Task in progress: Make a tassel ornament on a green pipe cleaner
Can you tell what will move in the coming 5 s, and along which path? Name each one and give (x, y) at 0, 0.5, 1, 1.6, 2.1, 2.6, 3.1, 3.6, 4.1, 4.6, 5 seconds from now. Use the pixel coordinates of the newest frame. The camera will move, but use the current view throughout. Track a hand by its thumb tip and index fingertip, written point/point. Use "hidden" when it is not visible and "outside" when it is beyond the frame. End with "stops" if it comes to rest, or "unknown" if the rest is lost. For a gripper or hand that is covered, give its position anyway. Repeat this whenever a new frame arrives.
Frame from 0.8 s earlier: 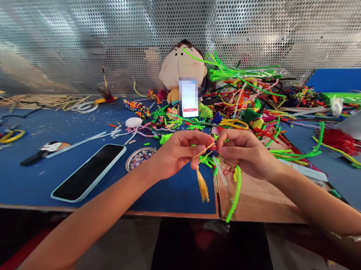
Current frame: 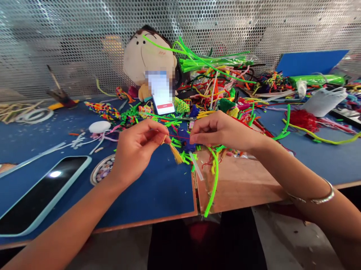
yellow tassel with cord loop: (175, 153) (170, 153) (164, 153) (164, 159) (185, 146) (184, 148) (180, 150) (162, 159) (168, 156) (176, 153) (176, 152)
left hand: (167, 133)/(167, 135) (154, 121)/(152, 119) (149, 120)/(143, 115) (172, 148)/(168, 136) (186, 152)/(185, 145) (186, 152)/(188, 144) (182, 147)/(185, 142) (174, 138)/(175, 137) (179, 138)/(178, 139) (185, 128)/(184, 125) (191, 123)/(188, 117)
right hand: (189, 140)/(199, 146) (208, 135)/(201, 132) (205, 103)/(210, 112) (187, 130)/(196, 136) (188, 118)/(199, 130) (194, 117)/(207, 128) (194, 141)/(203, 147) (192, 144)/(198, 153) (173, 151)/(182, 142) (191, 125)/(193, 130) (192, 125)/(194, 134)

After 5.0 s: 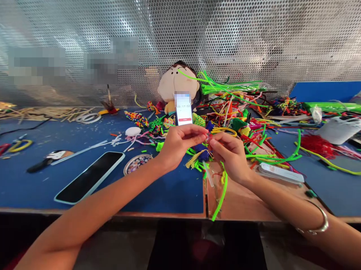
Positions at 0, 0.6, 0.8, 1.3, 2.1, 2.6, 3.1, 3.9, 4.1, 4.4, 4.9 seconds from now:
yellow tassel with cord loop: (195, 158) (190, 159) (190, 161) (192, 162) (193, 162) (194, 163) (204, 160) stops
left hand: (209, 138)/(207, 133) (204, 144)/(201, 134) (205, 145)/(203, 136) (202, 146)/(192, 140) (202, 148)/(194, 140) (201, 150)/(193, 139) (204, 152)/(194, 139) (201, 150)/(192, 139) (201, 150)/(192, 139) (201, 150)/(193, 139) (203, 153)/(195, 141)
right hand: (210, 140)/(210, 147) (201, 149)/(204, 156) (200, 151)/(205, 158) (198, 151)/(202, 150) (201, 148)/(203, 149) (202, 148)/(200, 147) (201, 149)/(202, 152) (199, 152)/(201, 148) stops

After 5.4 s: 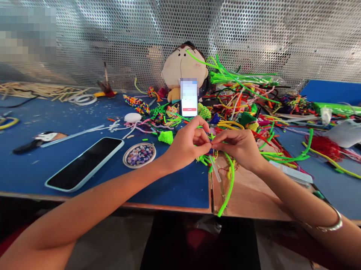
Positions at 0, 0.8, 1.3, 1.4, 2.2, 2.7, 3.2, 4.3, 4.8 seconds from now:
yellow tassel with cord loop: (215, 154) (214, 154) (215, 152) (217, 151) (215, 151) (214, 151) (214, 147) (198, 154) (199, 154)
left hand: (211, 147)/(206, 133) (210, 147)/(205, 134) (214, 143)/(213, 143) (214, 143)/(214, 145) (215, 153)/(219, 152) (213, 143)/(214, 144) (212, 136)/(211, 141) (170, 143)/(171, 145) (140, 143)/(143, 146)
right hand: (209, 146)/(211, 146) (213, 145)/(210, 149) (214, 142)/(216, 146) (214, 143)/(216, 146) (214, 156)/(218, 147) (213, 143)/(214, 141) (216, 138)/(214, 140) (211, 153)/(210, 154) (213, 149)/(211, 149)

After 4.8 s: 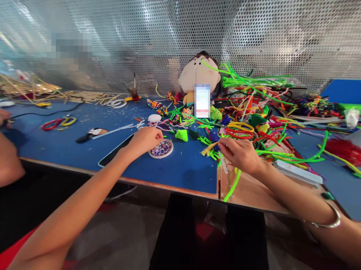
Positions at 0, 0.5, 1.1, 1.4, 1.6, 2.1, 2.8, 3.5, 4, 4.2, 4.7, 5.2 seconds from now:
yellow tassel with cord loop: (209, 149) (210, 149) (211, 148) (211, 148) (215, 150) (225, 144) stops
small bead: hidden hidden hidden (222, 134) (230, 130) (225, 137) (222, 137) (223, 138) hidden hidden hidden hidden
left hand: (161, 139)/(162, 142) (168, 143)/(167, 146) (177, 139)/(178, 141) (219, 136)/(222, 137) (230, 132)/(231, 131) (225, 136)/(225, 138) (222, 136)/(220, 141) (223, 138)/(221, 140) (223, 141)/(227, 137) stops
right hand: (221, 144)/(219, 145) (222, 142)/(219, 144) (225, 138)/(225, 142) (226, 134)/(227, 138) (230, 129)/(231, 134) (226, 136)/(230, 141) (223, 137)/(225, 142) (224, 137)/(227, 142) stops

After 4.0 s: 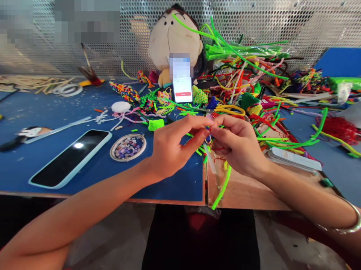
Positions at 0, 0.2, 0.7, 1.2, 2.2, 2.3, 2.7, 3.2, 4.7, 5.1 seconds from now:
yellow tassel with cord loop: (208, 140) (209, 139) (209, 138) (209, 139) (214, 140) (213, 137) (207, 125) hidden (190, 149) (189, 151)
left hand: (208, 131)/(213, 125) (207, 131)/(214, 127) (208, 130)/(211, 129) (206, 131)/(213, 129) (205, 130)/(209, 134) (204, 130)/(210, 134) (203, 127)/(206, 132) (203, 129)/(207, 135) (212, 123)/(208, 131) (214, 125)/(208, 135)
right hand: (209, 129)/(215, 132) (209, 128)/(215, 132) (209, 128)/(216, 132) (209, 127)/(215, 132) (209, 125)/(209, 119) (207, 129)/(209, 123) (210, 132)/(207, 133) (208, 131)/(207, 134) (217, 131)/(213, 132) (216, 133)/(214, 137)

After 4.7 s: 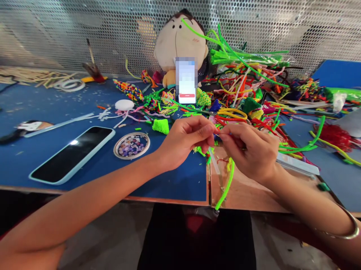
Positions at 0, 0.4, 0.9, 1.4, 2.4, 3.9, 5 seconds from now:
yellow tassel with cord loop: (197, 149) (196, 151) (196, 150) (197, 151) (197, 151) (220, 136) (222, 137)
left hand: (221, 126)/(215, 133) (223, 127)/(215, 137) (225, 131)/(216, 138) (223, 132)/(213, 139) (219, 126)/(211, 135) (222, 143)/(214, 140) (226, 149)/(212, 143)
right hand: (223, 133)/(219, 134) (222, 135)/(220, 139) (220, 134)/(216, 135) (216, 137)/(211, 135) (224, 133)/(218, 137) (224, 142)/(220, 147) (223, 148)/(216, 148)

